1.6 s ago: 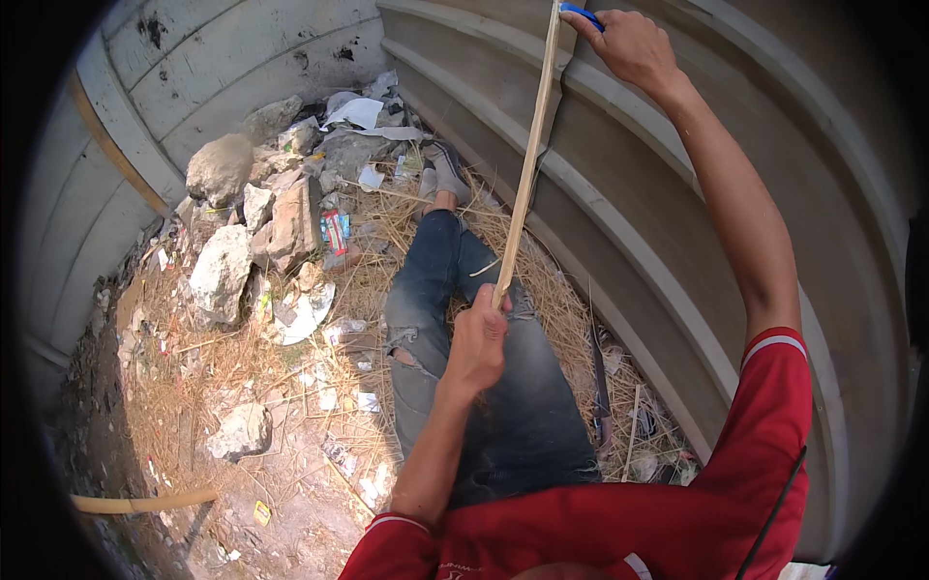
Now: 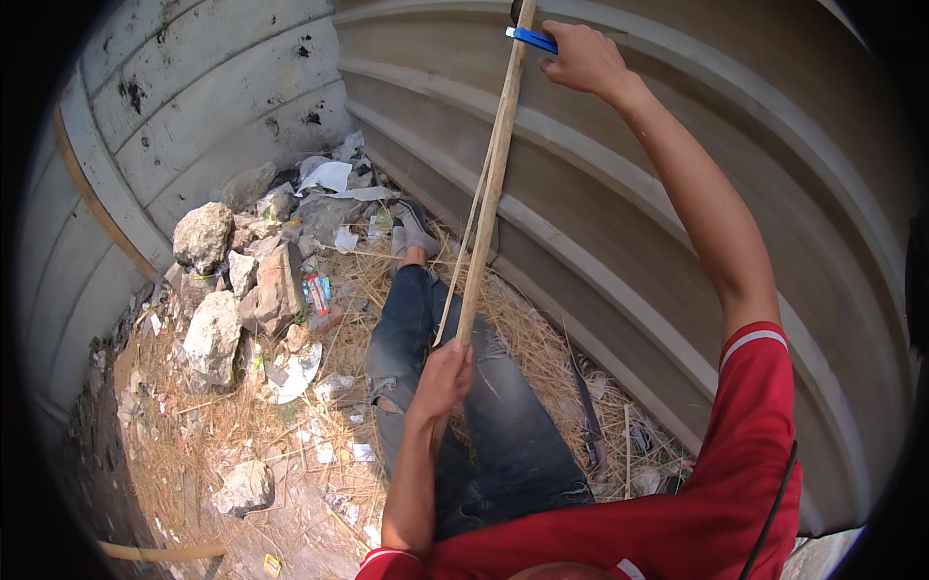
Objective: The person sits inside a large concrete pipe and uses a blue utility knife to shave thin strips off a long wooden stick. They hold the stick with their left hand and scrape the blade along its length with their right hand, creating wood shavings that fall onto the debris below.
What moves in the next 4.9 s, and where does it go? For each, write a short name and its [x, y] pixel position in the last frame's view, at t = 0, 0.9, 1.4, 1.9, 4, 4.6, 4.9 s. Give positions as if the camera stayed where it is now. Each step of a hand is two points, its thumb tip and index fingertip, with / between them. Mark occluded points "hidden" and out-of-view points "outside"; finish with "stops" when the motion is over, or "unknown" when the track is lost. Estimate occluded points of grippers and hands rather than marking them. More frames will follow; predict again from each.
long wooden stick: [483, 232] [537, 225] [550, 234] [459, 222] [482, 281] [456, 300] [433, 298]
blue utility knife: [537, 41] outside hidden hidden [504, 251] [539, 285] [538, 300]
left hand: [457, 339]/[471, 365] [485, 373]/[489, 397] [475, 391]/[484, 409] [437, 348]/[457, 369] unknown
right hand: [534, 58]/[551, 47] outside outside outside [477, 257]/[485, 250] [518, 288]/[522, 295] [527, 313]/[539, 323]

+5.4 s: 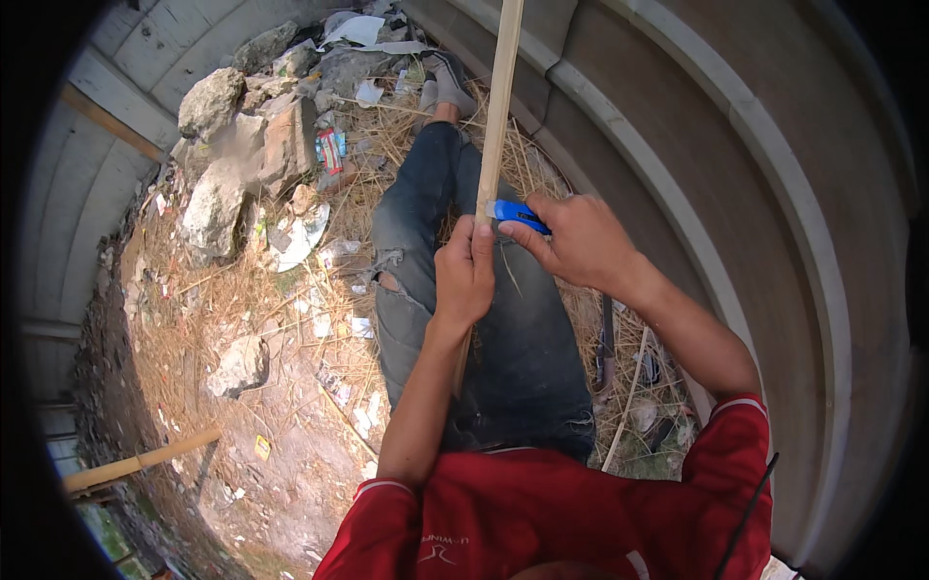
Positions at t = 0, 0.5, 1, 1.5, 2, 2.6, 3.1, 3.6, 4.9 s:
long wooden stick: [491, 159] [510, 182] [485, 168] [486, 163] [472, 129] [432, 94] [487, 170] [499, 211] [468, 211]
blue utility knife: [523, 216] [589, 32] [533, 191] [531, 71] outside outside [598, 29] [500, 166] [503, 204]
left hand: [483, 222]/[487, 236] [496, 243]/[489, 261] [478, 240]/[477, 260] [480, 238]/[477, 257] [466, 255]/[467, 272] [422, 198]/[445, 224] [419, 303]/[423, 313] [513, 239]/[499, 206] [465, 210]/[475, 218]
right hand: [509, 231]/[534, 220] [562, 45]/[589, 63] [521, 205]/[557, 199] [513, 92]/[550, 92] outside unknown

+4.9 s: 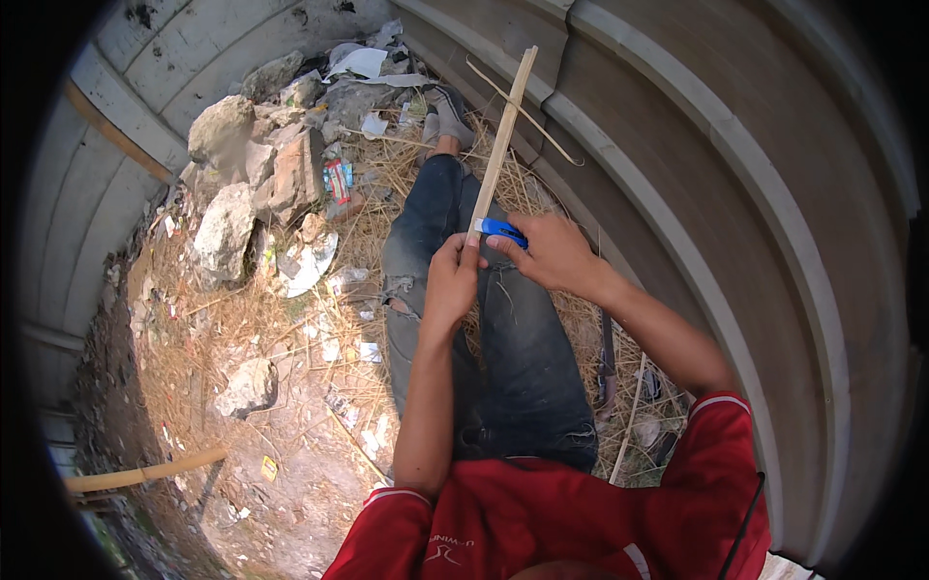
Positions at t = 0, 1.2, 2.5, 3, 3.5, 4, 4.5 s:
long wooden stick: [473, 239] [469, 285] [494, 288] [508, 297] [477, 286] [475, 278] [461, 281]
blue utility knife: [505, 232] [524, 167] [558, 166] [640, 80] [662, 115] [526, 231] [501, 255]
left hand: [470, 239]/[480, 246] [470, 285]/[470, 289] [492, 292]/[496, 308] [508, 299]/[502, 303] [485, 278]/[480, 287] [487, 267]/[483, 264] [476, 276]/[474, 270]
right hand: [494, 240]/[517, 241] [507, 175]/[530, 169] [560, 167]/[549, 158] [607, 76]/[600, 90] [634, 122]/[649, 119] [514, 235]/[529, 244] [504, 239]/[528, 237]

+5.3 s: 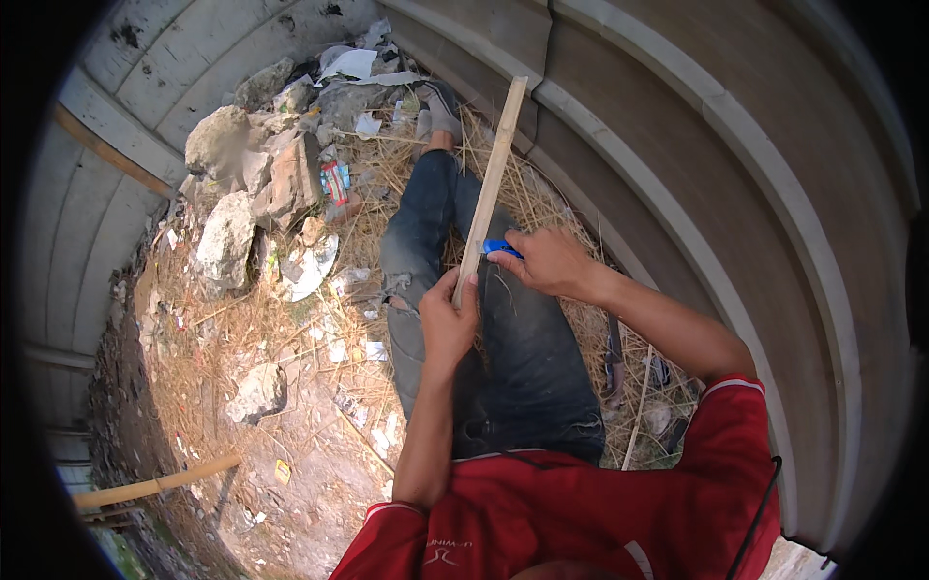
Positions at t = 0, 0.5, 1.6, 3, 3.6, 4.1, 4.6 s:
long wooden stick: [463, 286] [466, 289] [480, 302] [473, 284] [469, 306] [477, 309] [479, 308]
blue utility knife: [504, 248] [506, 241] [549, 180] [516, 256] [532, 183] [555, 221] [566, 207]
left hand: [473, 272]/[472, 267] [476, 288]/[482, 289] [482, 306]/[493, 310] [473, 282]/[484, 300] [473, 295]/[481, 306] [478, 306]/[491, 316] [479, 307]/[490, 321]
right hand: [496, 254]/[520, 250] [504, 230]/[528, 228] [542, 194]/[540, 173] [507, 257]/[530, 262] [520, 190]/[545, 192] [545, 188]/[562, 227] [551, 210]/[552, 176]

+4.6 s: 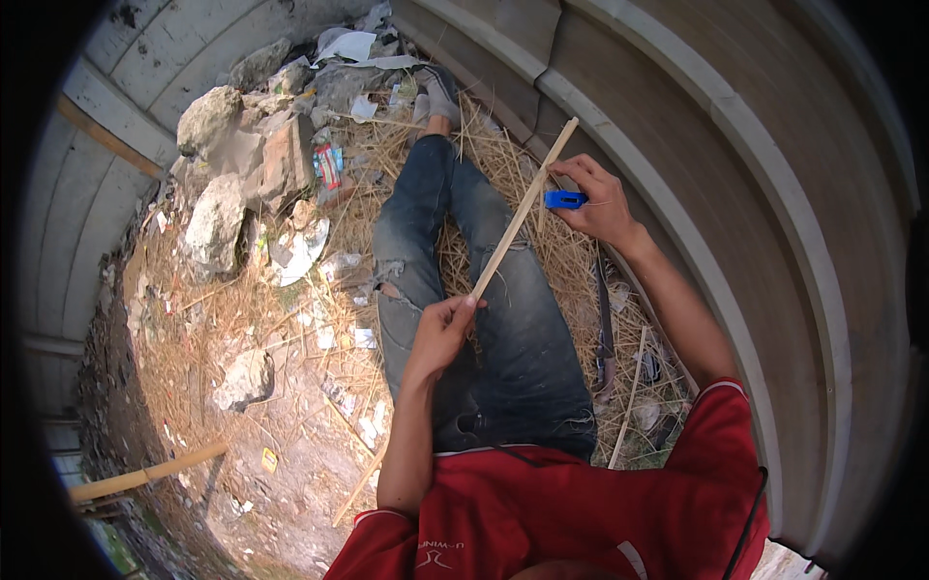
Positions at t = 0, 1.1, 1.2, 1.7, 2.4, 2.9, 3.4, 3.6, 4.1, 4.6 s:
long wooden stick: [473, 299] [482, 302] [482, 303] [482, 295] [449, 290] [457, 298] [460, 299] [451, 294] [447, 305] [430, 319]
blue utility knife: [566, 199] [632, 143] [633, 142] [709, 115] [606, 134] [549, 168] [549, 177] [537, 180] [550, 251] [563, 255]
left hand: [473, 298]/[484, 312] [475, 307]/[489, 319] [476, 307]/[490, 318] [461, 313]/[477, 321] [446, 292]/[462, 298] [469, 297]/[459, 284] [478, 297]/[451, 275] [482, 256]/[452, 222] [490, 257]/[475, 228] [478, 318]/[453, 290]
right hand: [551, 202]/[554, 167] [622, 119]/[613, 140] [625, 116]/[615, 137] [694, 79]/[678, 90] [574, 136]/[593, 129] [516, 168]/[519, 173] [518, 179]/[519, 180] [508, 186]/[505, 187] [537, 218]/[534, 217] [561, 219]/[550, 225]

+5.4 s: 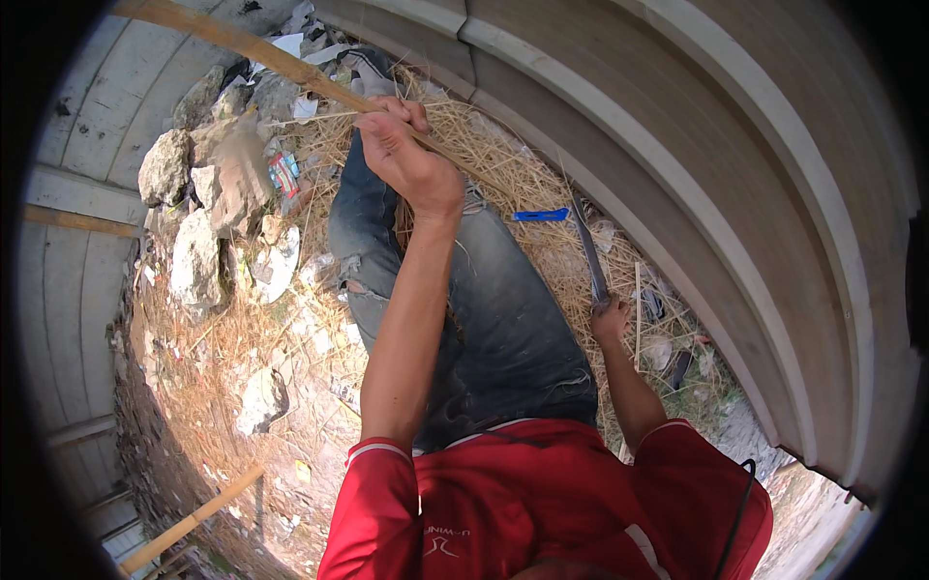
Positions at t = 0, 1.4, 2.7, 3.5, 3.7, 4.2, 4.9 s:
long wooden stick: [356, 101] [399, 34] [416, 51] [404, 51] [405, 47] [369, 59] [334, 75]
long dark machete: [592, 258] [671, 141] [535, 242] [533, 238] [542, 236] [538, 219] [536, 237]
left hand: [348, 126]/[399, 116] [413, 8]/[419, 26] [391, 45]/[438, 65] [389, 49]/[429, 68] [390, 48]/[429, 67] [369, 57]/[402, 76] [336, 76]/[369, 88]
right hand: [596, 305]/[614, 291] [629, 213]/[637, 210] [548, 263]/[559, 284] [559, 253]/[559, 279] [568, 245]/[567, 269] [557, 266]/[556, 284] [551, 245]/[547, 270]

